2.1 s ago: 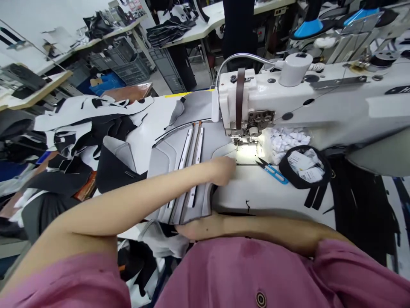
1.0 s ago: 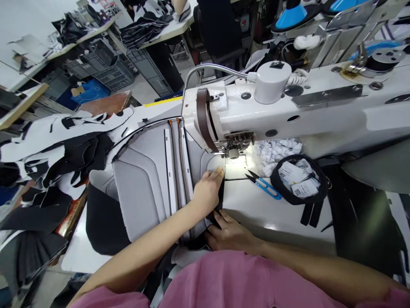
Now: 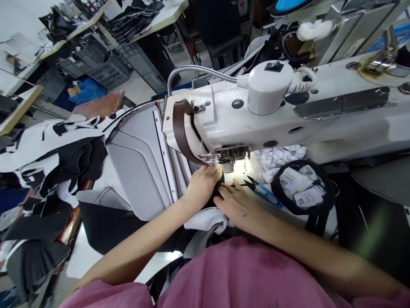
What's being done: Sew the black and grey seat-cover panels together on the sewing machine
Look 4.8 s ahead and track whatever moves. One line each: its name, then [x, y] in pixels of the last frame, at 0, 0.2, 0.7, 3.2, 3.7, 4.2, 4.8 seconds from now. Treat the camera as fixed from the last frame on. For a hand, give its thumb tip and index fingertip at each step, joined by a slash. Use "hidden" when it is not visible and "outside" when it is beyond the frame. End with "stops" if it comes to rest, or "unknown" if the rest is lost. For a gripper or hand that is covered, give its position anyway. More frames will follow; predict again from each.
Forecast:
grey and black seat cover: [152, 180] [152, 178] [160, 186] [182, 160] [174, 164] [165, 168] [173, 172]
left hand: [215, 177]/[219, 173] [213, 172]/[216, 174] [170, 225]/[168, 212] [198, 196]/[203, 193] unknown
right hand: [223, 204]/[219, 205] [222, 196]/[218, 197] [230, 192]/[216, 190] unknown

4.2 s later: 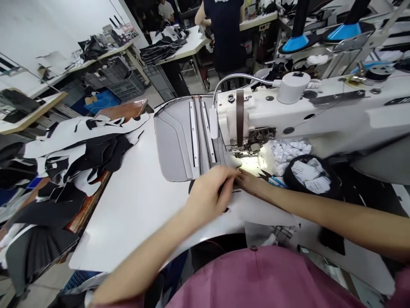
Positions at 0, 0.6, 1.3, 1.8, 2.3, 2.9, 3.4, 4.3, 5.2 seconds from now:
grey and black seat cover: [195, 152] [198, 160] [200, 157] [203, 156] [202, 166] [203, 164] [181, 195] [199, 170] [192, 159]
left hand: [230, 184]/[237, 181] [232, 170]/[233, 169] [232, 164]/[233, 166] [215, 180]/[220, 175] [197, 256]/[187, 241] [217, 241]/[208, 228] unknown
right hand: [234, 184]/[227, 184] [244, 190]/[237, 186] [235, 178]/[231, 173] [243, 186]/[234, 183] [226, 181]/[223, 179] [198, 208]/[191, 199] [214, 223]/[186, 199] [235, 188]/[224, 173] [231, 194]/[224, 185]

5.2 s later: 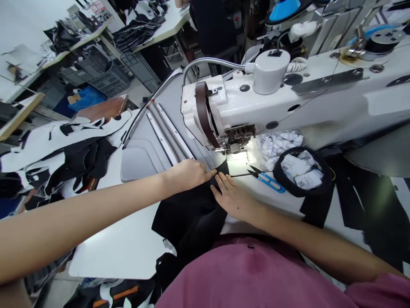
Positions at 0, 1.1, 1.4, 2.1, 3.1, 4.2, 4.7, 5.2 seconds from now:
grey and black seat cover: [173, 163] [170, 171] [170, 168] [178, 172] [174, 169] [172, 168] [171, 165] [171, 164]
left hand: [197, 171]/[217, 168] [220, 173]/[224, 164] [223, 167]/[223, 168] [215, 174]/[224, 171] [218, 173]/[222, 160] [218, 182]/[223, 160] [217, 179]/[223, 163] [218, 174]/[224, 158]
right hand: [219, 195]/[212, 185] [215, 208]/[211, 201] [217, 199]/[214, 195] [217, 214]/[214, 215] [216, 203]/[215, 204] [224, 220]/[221, 228] [222, 219]/[223, 222] [223, 216]/[219, 211]

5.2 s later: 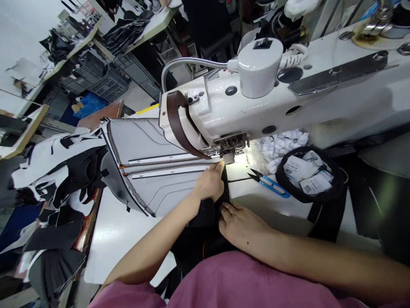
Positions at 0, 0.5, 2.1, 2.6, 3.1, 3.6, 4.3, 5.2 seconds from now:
grey and black seat cover: [167, 174] [169, 175] [173, 174] [155, 185] [159, 171] [158, 170] [177, 165] [181, 172]
left hand: [216, 180]/[222, 162] [213, 189]/[221, 172] [153, 264]/[160, 227] [167, 269]/[186, 225] [183, 182]/[204, 187] [188, 186]/[202, 182] [187, 187]/[201, 182] [141, 222]/[148, 214]
right hand: [224, 224]/[220, 219] [227, 207]/[224, 205] [222, 178]/[222, 180] [223, 177]/[218, 172] [223, 176]/[220, 175] [219, 173]/[219, 177] [227, 174]/[225, 174] [241, 191]/[215, 185]

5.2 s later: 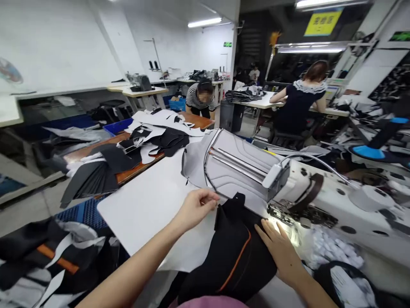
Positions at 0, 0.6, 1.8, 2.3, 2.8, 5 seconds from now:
grey and black seat cover: [234, 192] [234, 190] [227, 185] [223, 188] [218, 202] [226, 190]
left hand: [221, 205]/[225, 203] [222, 210]/[221, 205] [262, 214]/[265, 216] [260, 219]/[268, 216] [264, 230]/[268, 217] [261, 216]/[264, 214]
right hand: [273, 253]/[255, 226] [276, 258]/[250, 230] [266, 241]/[258, 217] [247, 259]/[240, 233] [234, 262]/[230, 253] unknown

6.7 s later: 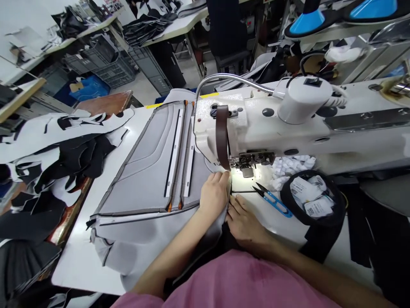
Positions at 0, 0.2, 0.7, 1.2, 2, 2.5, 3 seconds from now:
grey and black seat cover: [168, 184] [167, 179] [168, 172] [169, 164] [168, 165] [168, 159] [168, 157]
left hand: [225, 181]/[229, 178] [227, 181]/[226, 176] [227, 182]/[221, 166] [227, 176]/[220, 156] [225, 210]/[220, 206] [222, 199]/[228, 181] [217, 184]/[226, 176]
right hand: [228, 217]/[221, 209] [227, 213]/[221, 205] [227, 208]/[228, 206] [230, 200]/[226, 192] [234, 201]/[223, 183] [237, 198]/[227, 186] [212, 212]/[204, 200]

